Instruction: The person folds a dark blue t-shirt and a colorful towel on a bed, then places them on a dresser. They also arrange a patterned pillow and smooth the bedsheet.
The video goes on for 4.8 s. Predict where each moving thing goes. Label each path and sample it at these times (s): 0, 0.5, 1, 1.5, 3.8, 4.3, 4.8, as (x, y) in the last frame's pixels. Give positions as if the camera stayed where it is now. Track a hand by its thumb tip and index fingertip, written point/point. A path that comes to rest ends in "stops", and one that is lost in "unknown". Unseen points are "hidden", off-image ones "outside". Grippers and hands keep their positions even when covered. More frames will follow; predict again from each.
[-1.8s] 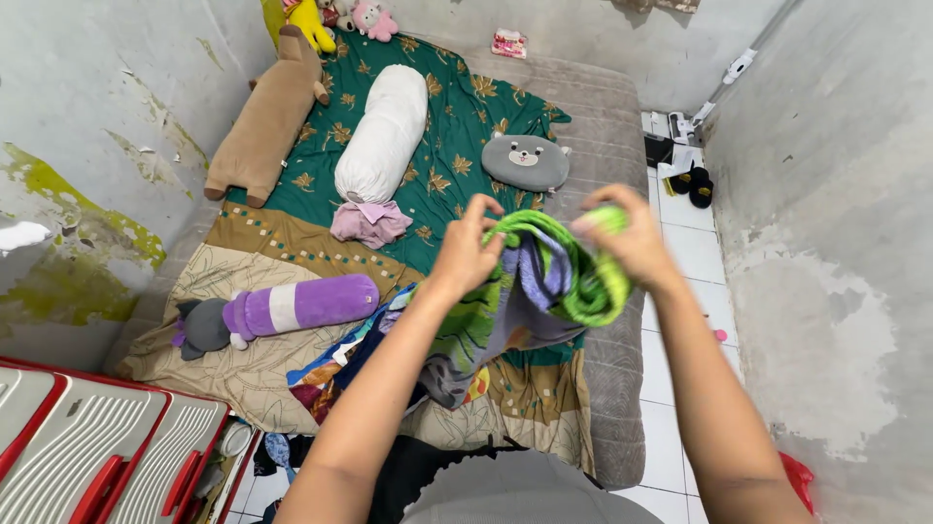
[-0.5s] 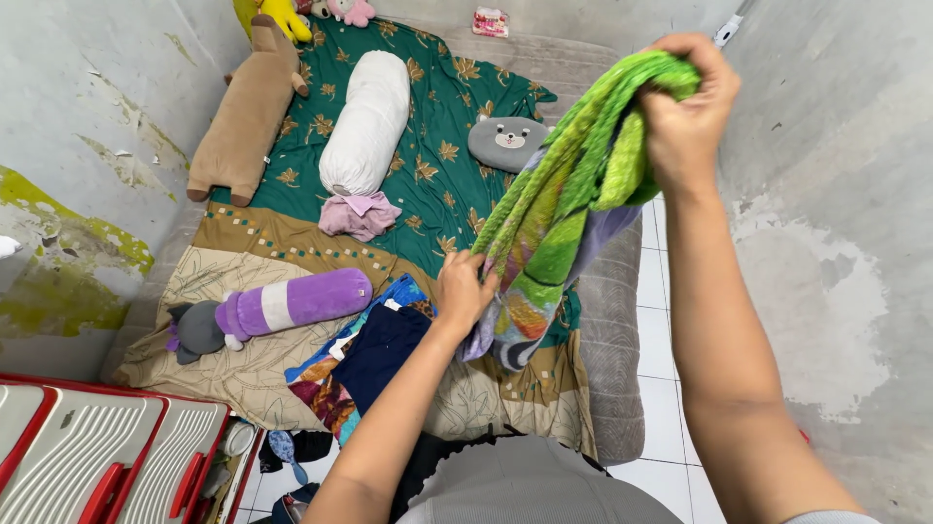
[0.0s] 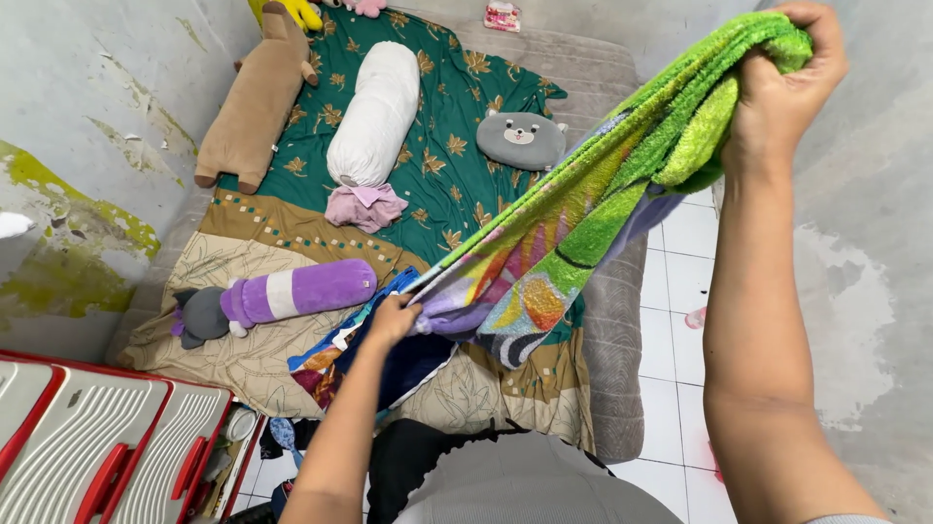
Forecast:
green and purple cartoon blanket: (598, 211) (596, 201) (597, 201) (560, 221) (581, 190) (552, 173) (556, 184)
left hand: (423, 304)/(418, 301) (364, 316)/(355, 306) (479, 300)/(462, 287) (547, 178)/(553, 157) (521, 384)/(535, 376) (476, 336)/(478, 305) (438, 351)/(421, 298)
right hand: (747, 47)/(769, 25) (744, 41)/(765, 22) (709, 46)/(723, 21) (602, 90)/(604, 68) unknown

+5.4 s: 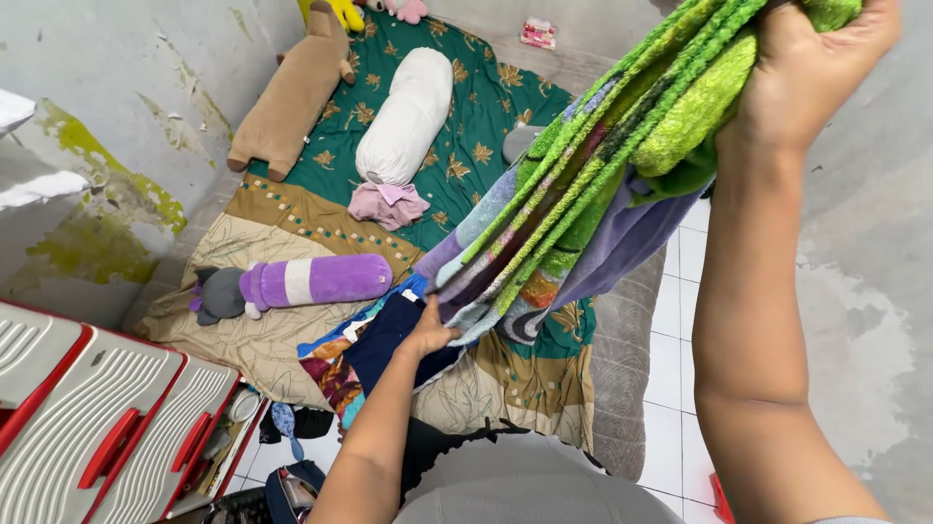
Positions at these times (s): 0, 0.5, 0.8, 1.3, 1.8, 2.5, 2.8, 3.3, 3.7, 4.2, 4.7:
green and purple cartoon blanket: (605, 189) (502, 240) (488, 235) (483, 252) (488, 245) (485, 285) (490, 274) (478, 281) (491, 290) (499, 275) (487, 275)
left hand: (462, 332)/(435, 291) (242, 237)/(227, 207) (164, 209)/(141, 173) (181, 238)/(174, 226) (134, 213)/(136, 202) (131, 240)/(116, 232) (121, 251)/(125, 236) (262, 273)/(235, 264) (346, 223)/(319, 215) (486, 195)/(453, 168) (498, 171)/(476, 135)
right hand: outside (706, 124)/(721, 113) (703, 144)/(713, 137) (681, 178)/(689, 168) (719, 170)/(732, 163) (709, 194)/(716, 182) (716, 195)/(724, 184) (654, 163)/(672, 170) (635, 166)/(652, 183) (520, 193)/(515, 160) (494, 209)/(501, 136)

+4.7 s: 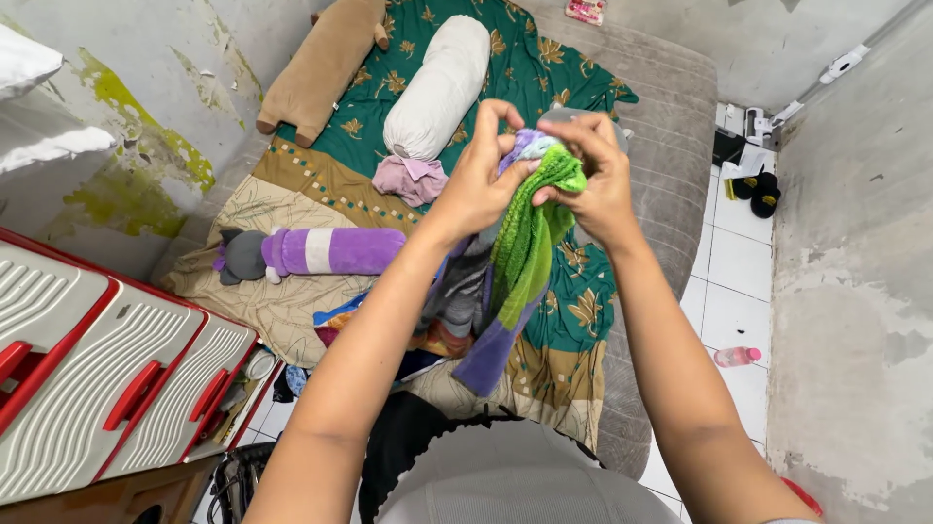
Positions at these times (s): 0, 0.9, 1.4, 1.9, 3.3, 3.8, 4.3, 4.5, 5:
green and purple cartoon blanket: (510, 262) (601, 189) (605, 182) (606, 192) (601, 217) (621, 208) (586, 195) stops
left hand: (535, 159)/(517, 120) (469, 310)/(466, 284) (465, 336)/(463, 332) (454, 349)/(455, 346) (345, 319)/(321, 310) (384, 312)/(385, 298) (568, 250)/(534, 189) (544, 219)/(525, 183) (551, 277)/(505, 221)
right hand: (526, 197)/(542, 123) (796, 1)/outside unknown

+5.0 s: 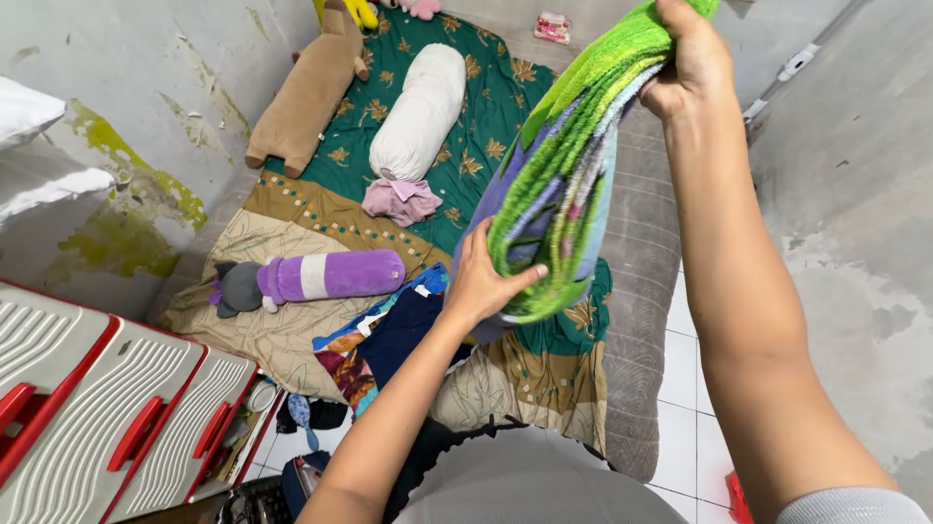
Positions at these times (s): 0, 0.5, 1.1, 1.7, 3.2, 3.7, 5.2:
green and purple cartoon blanket: (566, 182) (575, 184) (480, 203) (360, 159) (426, 302) (410, 247) (401, 315)
left hand: (535, 267)/(485, 218) (472, 266)/(448, 243) (265, 110)/(261, 94) (95, 204)/(98, 180) (377, 362)/(361, 372) (329, 288)/(335, 290) (352, 346)/(350, 351)
right hand: outside/(655, 5) (682, 42)/(680, 46) (668, 61)/(668, 71) (563, 110)/(562, 101) (496, 322)/(499, 335) (468, 216)/(470, 217) (454, 295)/(467, 298)

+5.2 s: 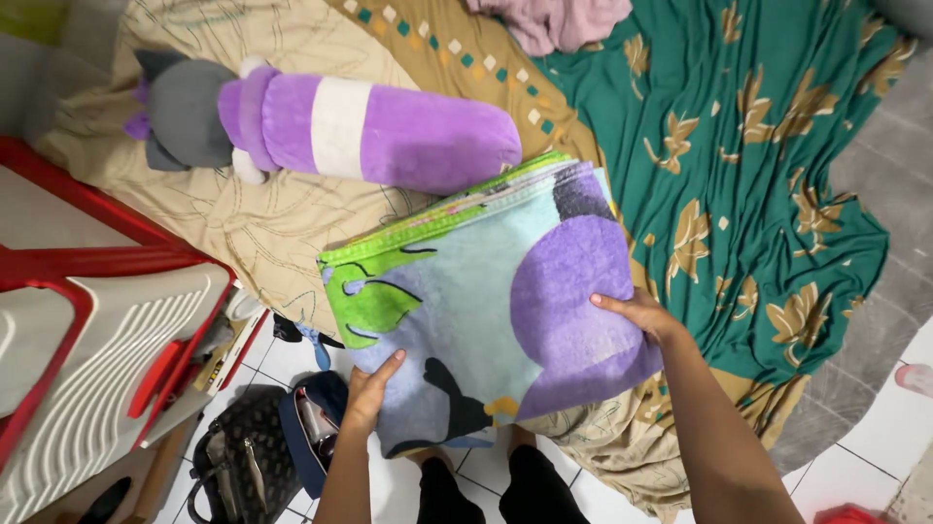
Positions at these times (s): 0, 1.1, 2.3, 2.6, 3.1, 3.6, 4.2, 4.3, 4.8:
green and purple cartoon blanket: (488, 306) (417, 420) hidden hidden hidden hidden hidden hidden hidden
left hand: (400, 355)/(396, 346) (329, 475)/(309, 459) unknown
right hand: (593, 300)/(603, 287) (540, 423)/(540, 413) unknown

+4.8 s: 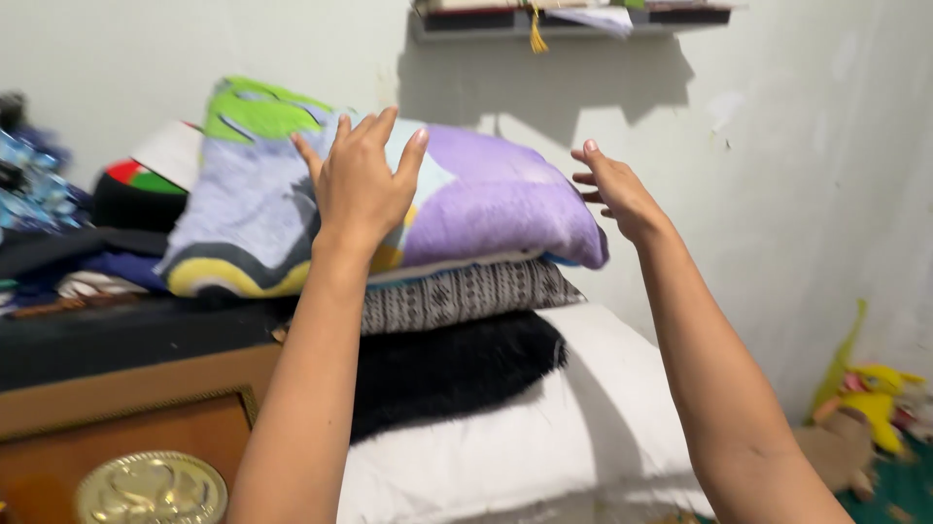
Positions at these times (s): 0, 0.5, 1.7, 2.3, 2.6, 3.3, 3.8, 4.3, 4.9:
left hand: (418, 141)/(388, 118) (448, 198)/(426, 169) outside outside outside outside outside outside outside
right hand: (592, 144)/(576, 154) (643, 210)/(630, 210) unknown

